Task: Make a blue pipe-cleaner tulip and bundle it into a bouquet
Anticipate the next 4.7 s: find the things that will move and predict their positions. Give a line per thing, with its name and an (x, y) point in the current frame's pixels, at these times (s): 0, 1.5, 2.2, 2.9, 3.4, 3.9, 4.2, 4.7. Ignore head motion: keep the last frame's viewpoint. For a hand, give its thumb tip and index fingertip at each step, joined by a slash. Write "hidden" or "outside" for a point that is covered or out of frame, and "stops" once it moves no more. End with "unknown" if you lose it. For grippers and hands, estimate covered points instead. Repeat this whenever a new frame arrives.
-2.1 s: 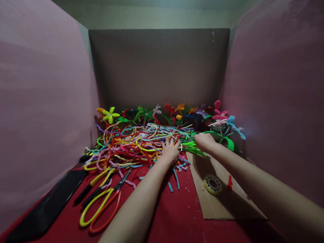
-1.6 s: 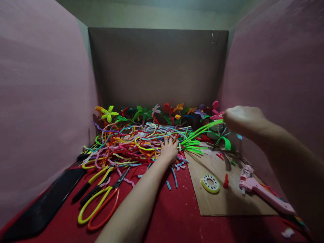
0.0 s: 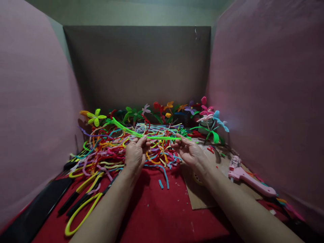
pair of green pipe cleaners: (145, 137) (163, 142) (167, 145) (165, 144) (168, 142) (166, 152) stops
left hand: (148, 136)/(144, 140) (156, 141)/(151, 143) (166, 145)/(166, 149) (165, 143)/(162, 149) (162, 150)/(160, 151) (166, 149)/(164, 153) (166, 150)/(164, 154) (167, 151)/(168, 149)
right hand: (179, 139)/(178, 137) (174, 140)/(175, 138) (172, 144)/(172, 141) (169, 146)/(168, 144) (181, 136)/(182, 134) (168, 150)/(168, 149) (167, 152)/(166, 154) (167, 152)/(168, 153)

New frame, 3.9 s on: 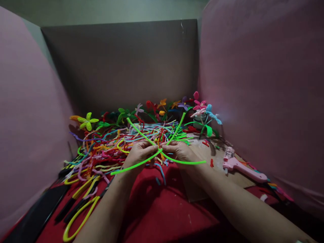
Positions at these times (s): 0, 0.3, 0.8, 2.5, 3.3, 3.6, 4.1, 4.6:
pair of green pipe cleaners: (160, 150) (160, 151) (161, 151) (157, 159) (155, 156) (158, 150) (162, 154) (165, 158)
left hand: (159, 147)/(158, 151) (160, 148)/(158, 152) (160, 149)/(162, 147) (138, 132)/(140, 135) (128, 130)/(137, 141) (142, 134)/(137, 146) (157, 141)/(157, 142) (165, 143)/(163, 151)
right hand: (161, 148)/(162, 147) (160, 150)/(160, 152) (161, 150)/(163, 151) (162, 159)/(159, 156) (158, 150)/(153, 152) (163, 146)/(163, 137) (164, 159)/(157, 146) (161, 151)/(160, 147)

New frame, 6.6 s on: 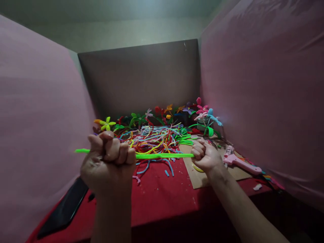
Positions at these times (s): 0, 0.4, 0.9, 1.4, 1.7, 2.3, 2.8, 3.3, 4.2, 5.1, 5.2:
pair of green pipe cleaners: (147, 156) (138, 162) (152, 158) (161, 143) (166, 142) (166, 144) (167, 145) (166, 148) (163, 148) stops
left hand: (83, 137)/(102, 141) (101, 116)/(117, 124) (116, 118)/(128, 121) (162, 141)/(164, 143) (167, 139)/(166, 143) (165, 141)/(162, 143) (164, 145)/(167, 145) (165, 148)/(163, 154) (160, 150)/(163, 149) (164, 149)/(160, 153) (162, 148)/(159, 152)
right hand: (199, 138)/(208, 146) (165, 152)/(156, 152) (154, 160)/(154, 167) (164, 147)/(161, 146) (166, 144)/(166, 147) (167, 147)/(166, 150) (170, 149)/(170, 149) (167, 150)/(171, 152) (165, 149)/(166, 154) (164, 154)/(164, 161) (164, 154)/(163, 161)

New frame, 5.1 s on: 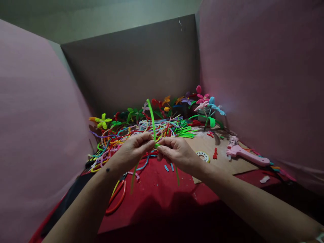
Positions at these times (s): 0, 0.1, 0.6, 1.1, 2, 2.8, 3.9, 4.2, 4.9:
pair of green pipe cleaners: (156, 144) (156, 144) (154, 143) (151, 144) (150, 148) (149, 151) (146, 147) (147, 148) (157, 153)
left hand: (158, 144)/(155, 149) (156, 143)/(153, 148) (153, 141)/(150, 146) (149, 140)/(148, 143) (149, 146)/(147, 149) (148, 145)/(145, 149) (143, 141)/(143, 146) (146, 142)/(143, 147) (156, 149)/(152, 154)
right hand: (160, 149)/(159, 158) (160, 150)/(158, 157) (155, 149)/(151, 149) (165, 161)/(154, 158) (150, 151)/(151, 156) (158, 168)/(155, 164) (153, 167)/(152, 174) (152, 159)/(153, 167) (160, 146)/(157, 146)

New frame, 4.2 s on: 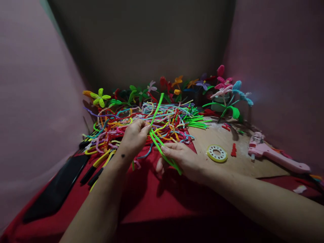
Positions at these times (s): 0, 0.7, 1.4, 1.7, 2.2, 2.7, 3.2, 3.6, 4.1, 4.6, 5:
pair of green pipe cleaners: (153, 134) (166, 142) (173, 155) (178, 152) (177, 155) (180, 155) (180, 155) (175, 155) (173, 148) (165, 141) (165, 140)
left hand: (151, 127)/(148, 132) (164, 137)/(159, 142) (166, 133)/(163, 140) (166, 135)/(165, 138) (166, 134)/(162, 140) (168, 134)/(167, 135) (171, 134)/(165, 141) (164, 131)/(161, 136) (169, 132)/(162, 140) (161, 127)/(157, 135) (167, 131)/(163, 133)
right hand: (160, 149)/(161, 158) (172, 134)/(166, 133) (165, 141)/(164, 145) (165, 140)/(167, 146) (163, 140)/(163, 147) (167, 143)/(167, 148) (167, 146)/(165, 148) (165, 148)/(163, 151) (167, 146)/(165, 150) (165, 150)/(164, 154) (166, 149)/(165, 152)

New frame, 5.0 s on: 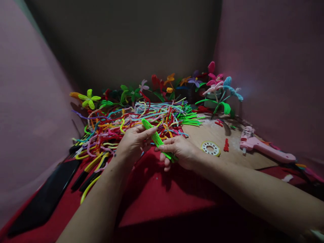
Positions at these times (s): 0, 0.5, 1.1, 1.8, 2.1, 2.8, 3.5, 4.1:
pair of green pipe cleaners: (157, 140) (156, 141) (154, 142) (155, 142) (156, 143) (154, 142) (160, 148) (168, 153)
left hand: (158, 130)/(155, 133) (161, 136)/(156, 143) (160, 136)/(153, 143) (162, 139)/(154, 147) (162, 139)/(155, 148) (160, 135)/(155, 142) (157, 131)/(150, 137) (161, 130)/(158, 136)
right hand: (159, 149)/(157, 152) (158, 156)/(155, 154) (157, 149)/(159, 152) (161, 152)/(164, 153) (161, 155)/(161, 153) (156, 155)/(155, 157) (158, 153)/(157, 157) (159, 146)/(158, 150)

